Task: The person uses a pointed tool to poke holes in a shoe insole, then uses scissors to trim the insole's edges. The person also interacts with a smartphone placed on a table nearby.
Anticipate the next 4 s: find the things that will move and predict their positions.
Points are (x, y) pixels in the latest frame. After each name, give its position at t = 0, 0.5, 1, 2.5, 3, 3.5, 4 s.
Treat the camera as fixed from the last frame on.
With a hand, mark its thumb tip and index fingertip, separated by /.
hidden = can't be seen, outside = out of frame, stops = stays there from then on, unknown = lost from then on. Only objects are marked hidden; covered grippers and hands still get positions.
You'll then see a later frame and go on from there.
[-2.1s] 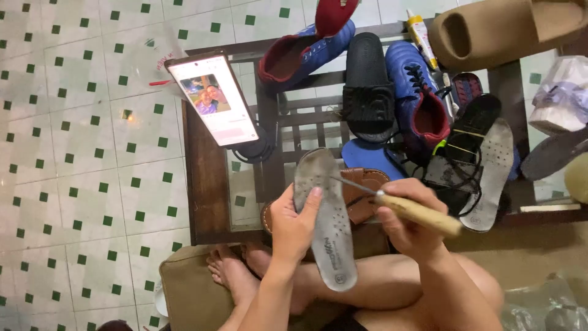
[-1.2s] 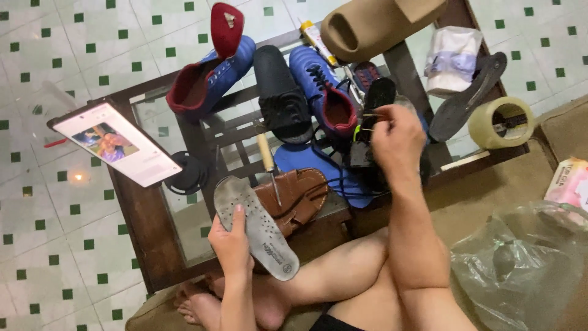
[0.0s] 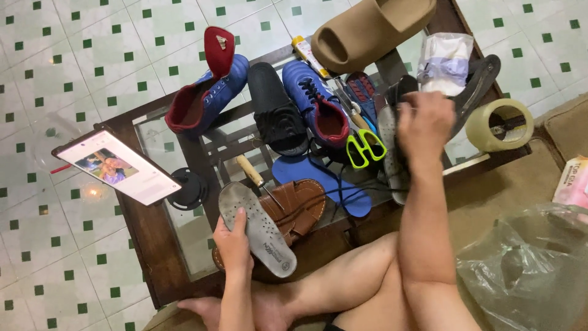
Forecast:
gray perforated insole: (258, 230) (260, 230) (260, 231) (259, 261) (261, 261) (273, 268) (271, 257)
large awl with brown wooden handle: (360, 121) (358, 120) (372, 106) (311, 250) (305, 247) (288, 245) (308, 248)
black sandal bundled with a gray insole and lace: (399, 136) (411, 136) stops
left hand: (240, 208)/(239, 202) (247, 208)/(239, 200) (242, 213)/(244, 207) (244, 233)/(245, 237) (247, 231)/(249, 233) (265, 236)/(262, 232) (256, 229)/(258, 233)
right hand: (403, 103)/(408, 99) (355, 125)/(365, 120) (370, 106)/(373, 100) (308, 258)/(312, 237) (301, 259)/(304, 238) (278, 249)/(276, 235) (301, 256)/(302, 238)

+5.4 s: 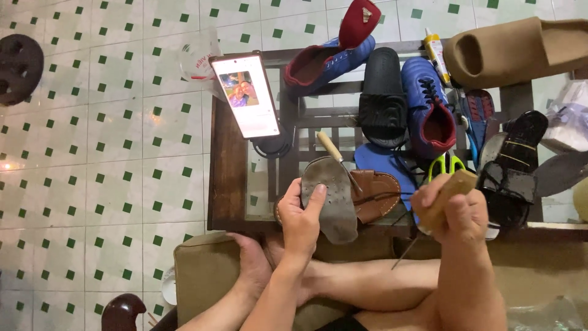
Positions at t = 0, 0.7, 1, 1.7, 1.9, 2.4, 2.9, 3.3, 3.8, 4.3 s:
gray perforated insole: (332, 200) (333, 211) (336, 211) (338, 213) (340, 214) (344, 217) (346, 220) (342, 215) (352, 218) (335, 210)
large awl with brown wooden handle: (439, 204) (425, 227) (404, 225) (396, 226) (391, 224) (380, 225) (380, 220) (386, 226) (381, 215) (404, 237)
left hand: (322, 185)/(323, 188) (316, 190)/(324, 177) (318, 191)/(326, 183) (323, 190)/(330, 181) (328, 193)/(332, 179) (333, 197)/(341, 185) (335, 197)/(345, 187) (331, 191)/(338, 181) (345, 196)/(355, 185) (322, 188)/(320, 178)
right hand: (456, 199)/(426, 206) (410, 229)/(409, 207) (389, 229)/(391, 209) (381, 228)/(385, 208) (374, 226)/(379, 206) (360, 222)/(360, 203) (360, 215)/(360, 200) (365, 224)/(366, 206) (361, 208)/(363, 197) (378, 233)/(380, 216)

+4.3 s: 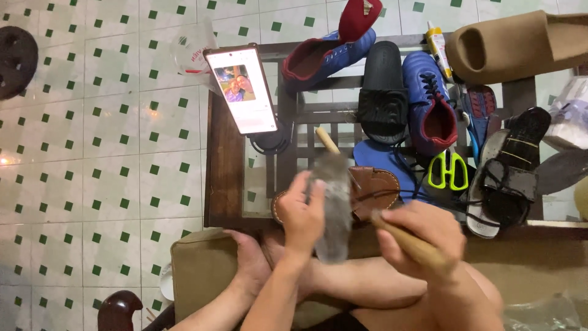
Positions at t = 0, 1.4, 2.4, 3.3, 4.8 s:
gray perforated insole: (333, 208) (384, 177) (358, 222) (358, 228) (347, 223)
large awl with brown wooden handle: (402, 236) (430, 175) (425, 200) (431, 235) (408, 255)
left hand: (320, 186)/(318, 175) (199, 104)/(225, 91) (349, 193)/(351, 197) (342, 203)/(349, 188) (330, 208)/(335, 188)
right hand: (377, 232)/(379, 214) (406, 181)/(396, 178) (415, 196)/(393, 200) (419, 240)/(411, 215) (383, 251)/(386, 231)

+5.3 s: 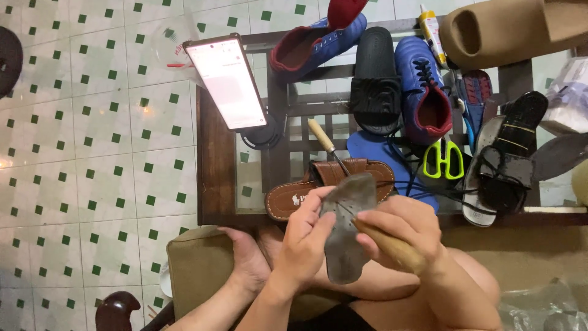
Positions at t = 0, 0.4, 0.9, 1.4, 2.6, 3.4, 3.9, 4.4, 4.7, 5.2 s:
gray perforated insole: (346, 227) (337, 219) (341, 223) (317, 198) (375, 167) (375, 166) (376, 160) (392, 150) (401, 148) (401, 149)
large awl with brown wooden handle: (386, 241) (409, 253) (388, 245) (453, 260) (420, 177) (420, 177) (420, 171) (437, 164) (445, 162) (447, 165)
left hand: (333, 213)/(345, 195) (319, 197)/(321, 180) (325, 200)/(329, 185) (297, 184)/(295, 171) (233, 110)/(206, 100) (214, 104)/(204, 102) (213, 117)/(203, 111) (217, 183)/(202, 173) (235, 242)/(211, 240) (259, 243)/(239, 239)
right hand: (358, 237)/(362, 217) (386, 247)/(388, 225) (366, 242)/(368, 220) (441, 257)/(426, 235) (400, 179)/(388, 182) (403, 177)/(389, 186) (400, 171)/(390, 178) (416, 160)/(408, 169) (424, 157)/(414, 165) (427, 160)/(418, 167)

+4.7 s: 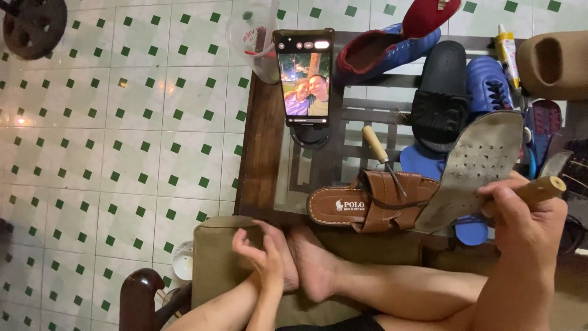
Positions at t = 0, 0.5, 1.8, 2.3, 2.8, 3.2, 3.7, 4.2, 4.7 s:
gray perforated insole: (472, 172) (474, 173) (474, 180) (482, 181) (481, 183) (486, 182) (481, 181) (494, 181) (500, 182)
large awl with brown wooden handle: (526, 195) (527, 198) (531, 204) (539, 206) (537, 209) (543, 208) (539, 206) (556, 209) (563, 210)
left hand: (266, 239)/(243, 233) (285, 242)/(265, 235) (285, 242)/(263, 233) (287, 261)/(264, 232) (284, 243)/(264, 233) (301, 268)/(276, 243) (308, 285)/(307, 245) (331, 282)/(327, 268) (297, 200)/(274, 185)
right hand: (501, 186)/(485, 192) (505, 190)/(489, 195) (506, 197)/(489, 203) (513, 199)/(495, 205) (514, 201)/(494, 206) (517, 201)/(499, 206) (513, 198)/(496, 202) (530, 201)/(510, 207) (536, 201)/(513, 205)

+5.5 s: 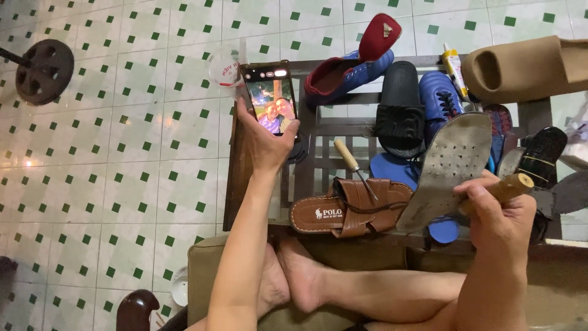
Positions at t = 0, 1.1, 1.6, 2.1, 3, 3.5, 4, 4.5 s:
gray perforated insole: (447, 173) (450, 172) (453, 171) (455, 173) (414, 182) (379, 210) (378, 240) (372, 239)
large awl with brown wooden handle: (500, 192) (504, 193) (507, 192) (509, 194) (467, 193) (425, 205) (464, 218) (449, 236)
left hand: (296, 121)/(244, 98) (262, 119)/(251, 100) (267, 113)/(253, 97) (254, 99)/(252, 97) (250, 121)/(232, 107) (368, 196)/(368, 197) (360, 218)/(365, 214) (356, 219)/(362, 210)
right hand: (476, 187)/(462, 192) (480, 187)/(466, 193) (483, 189)/(469, 193) (484, 190)/(471, 194) (440, 194)/(428, 200) (407, 211)/(391, 215) (466, 222)/(445, 205) (440, 236)/(431, 220)

